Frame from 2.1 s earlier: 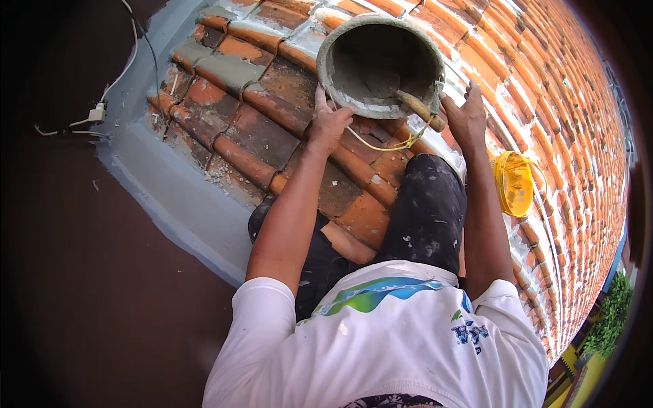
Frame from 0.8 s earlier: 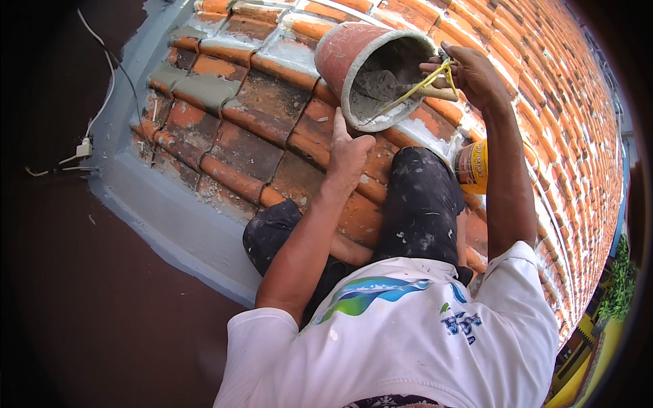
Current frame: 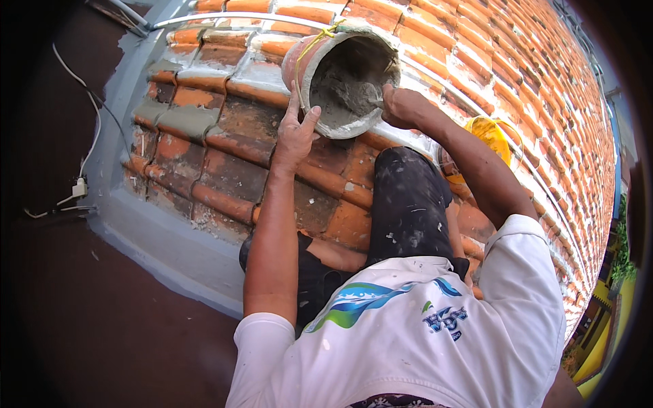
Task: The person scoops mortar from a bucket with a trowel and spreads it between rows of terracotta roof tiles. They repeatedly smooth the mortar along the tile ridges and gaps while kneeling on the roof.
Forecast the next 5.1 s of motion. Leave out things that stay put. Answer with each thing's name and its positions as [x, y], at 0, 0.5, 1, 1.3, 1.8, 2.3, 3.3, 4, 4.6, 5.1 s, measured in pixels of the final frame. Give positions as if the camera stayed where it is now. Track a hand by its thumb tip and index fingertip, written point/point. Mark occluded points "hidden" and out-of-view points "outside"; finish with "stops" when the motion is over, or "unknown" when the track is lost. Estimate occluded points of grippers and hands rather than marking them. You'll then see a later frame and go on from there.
mortar bucket: [342, 82] [344, 79] [317, 59] [316, 59] [320, 59] [319, 59] [344, 76] [332, 65] [323, 59] [322, 58]
wooden-handled trowel: [377, 102] [377, 115] [366, 106] [353, 125] [361, 161] [341, 143] [366, 130] [337, 80] [322, 98] [257, 138]
left hand: [320, 108]/[298, 87] [313, 102]/[294, 86] [260, 65]/[262, 66] [259, 62]/[256, 67] [264, 59]/[257, 63] [264, 58]/[258, 63] [294, 69]/[288, 64] [266, 56]/[275, 52] [269, 60]/[269, 57] [238, 187]/[220, 173]
right hand: [391, 104]/[394, 99] [380, 131]/[387, 123] [362, 139]/[372, 128] [356, 150]/[362, 144] [354, 180]/[364, 175] [351, 141]/[353, 161] [381, 124]/[399, 135] [362, 96]/[368, 93] [394, 94]/[383, 109] [265, 161]/[272, 154]

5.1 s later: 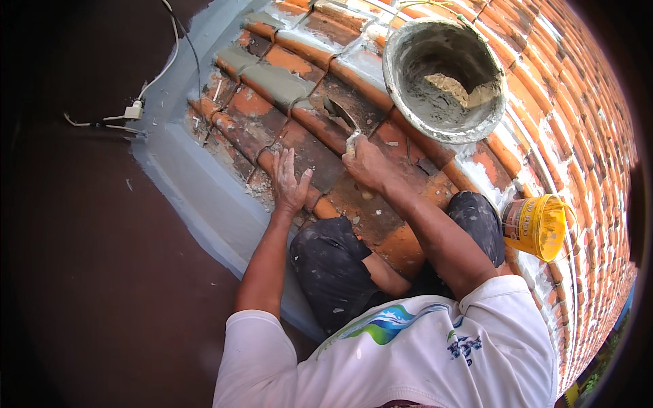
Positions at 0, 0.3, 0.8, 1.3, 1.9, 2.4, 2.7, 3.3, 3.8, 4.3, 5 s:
wooden-handled trowel: [354, 133] [338, 137] [340, 137] [332, 130] [327, 136] [335, 144] [333, 126] [460, 100] [443, 93] [477, 106] [362, 159]
left hand: [309, 170]/[295, 149] [314, 176]/[300, 153] [312, 176]/[301, 154] [312, 176]/[301, 154] [309, 178]/[303, 159] [307, 178]/[303, 158] [306, 179]/[303, 158] [307, 175]/[301, 152] [392, 150]/[409, 117] [372, 153]/[376, 122] [308, 166]/[300, 149]
right hand: [350, 156]/[358, 152] [328, 161]/[340, 155] [335, 157]/[343, 158] [327, 151]/[334, 153] [316, 163]/[328, 157] [326, 167]/[337, 161] [328, 152]/[339, 148] [468, 132]/[476, 129] [455, 106]/[453, 107] [486, 110]/[485, 123] [354, 183]/[361, 179]

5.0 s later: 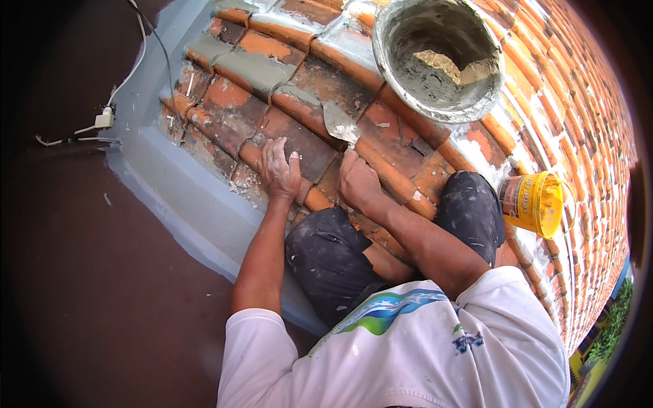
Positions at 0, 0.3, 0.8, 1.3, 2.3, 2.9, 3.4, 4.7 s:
mortar bucket: [438, 59] [438, 59] [438, 59] [438, 59] [438, 59] [469, 106] [458, 79] [451, 66]
wooden-handled trowel: [352, 144] [368, 135] [344, 124] [410, 115] [460, 102] [459, 127] [481, 138] [369, 154]
left hand: [294, 155]/[284, 138] [294, 154]/[284, 137] [293, 155]/[283, 138] [292, 156]/[283, 139] [292, 154]/[282, 138] [411, 91]/[400, 81] [399, 81]/[398, 82] [296, 153]/[280, 135]
right hand: [345, 169]/[352, 164] [365, 165]/[371, 159] [336, 153]/[346, 147] [415, 162]/[423, 151] [451, 97]/[462, 115] [448, 139]/[455, 138] [487, 140]/[473, 153] [362, 183]/[372, 175]

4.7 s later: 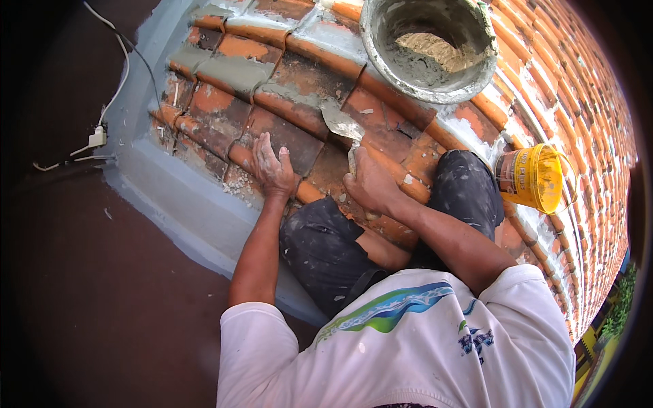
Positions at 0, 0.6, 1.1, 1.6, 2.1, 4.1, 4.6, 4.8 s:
wooden-handled trowel: [355, 142] [364, 147] [383, 139] [359, 141] [346, 142] [427, 62] [436, 68] [441, 88]
right hand: [351, 172]/[360, 163] [353, 174]/[364, 167] [386, 164]/[391, 168] [353, 174]/[363, 168] [341, 172]/[352, 166] [429, 71]/[439, 76] [442, 60]/[432, 77] [463, 99]/[440, 111]

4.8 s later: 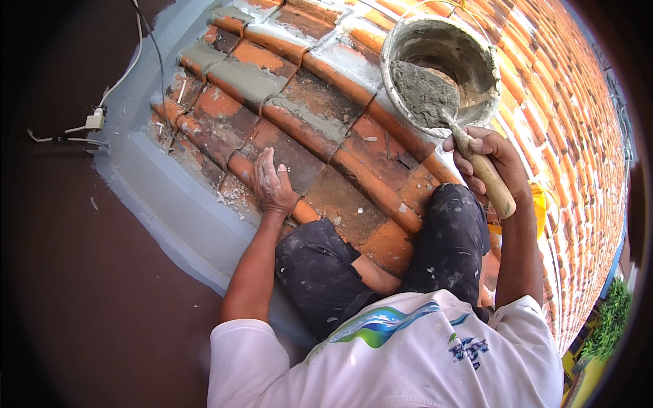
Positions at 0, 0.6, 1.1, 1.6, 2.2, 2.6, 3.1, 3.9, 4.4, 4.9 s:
wooden-handled trowel: [452, 125] [296, 125] [301, 134] [310, 124] [309, 127] [383, 182] [451, 88] [491, 109] [442, 184] [369, 176]
left hand: [282, 167]/[271, 148] [284, 169]/[269, 153] [268, 171]/[262, 159] [269, 172]/[263, 159] [269, 172]/[263, 159] [268, 165]/[259, 155] [405, 116]/[398, 111] [407, 159]/[395, 140] [434, 219]/[426, 208] [266, 198]/[266, 191]
right hand: [470, 138]/[448, 146] [281, 151]/[291, 147] [293, 163]/[302, 155] [309, 150]/[315, 144] [309, 153]/[315, 149] [380, 210]/[388, 201] [466, 102]/[468, 104] [502, 108]/[506, 124] [442, 210]/[437, 210] [359, 196]/[364, 192]

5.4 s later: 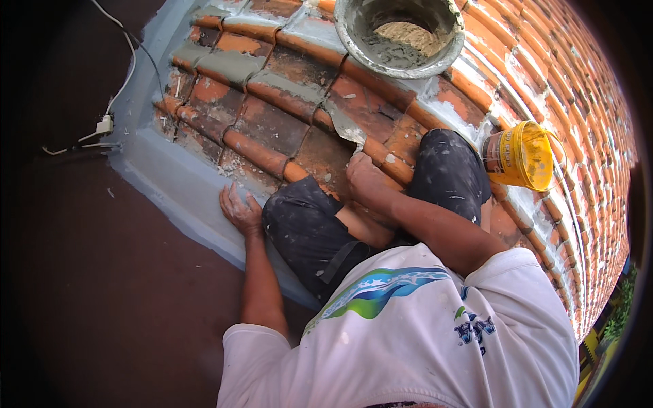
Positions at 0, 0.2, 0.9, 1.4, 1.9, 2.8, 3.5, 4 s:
wooden-handled trowel: [359, 146] [378, 156] [318, 132] [339, 120] [335, 154] [347, 116] [346, 132] [353, 121]
right hand: [358, 173]/[361, 168] [374, 175]/[377, 174] [319, 126]/[316, 132] [345, 112]/[342, 121] [333, 146]/[335, 157] [346, 112]/[348, 122] [342, 127]/[344, 137] [350, 121]/[353, 129]

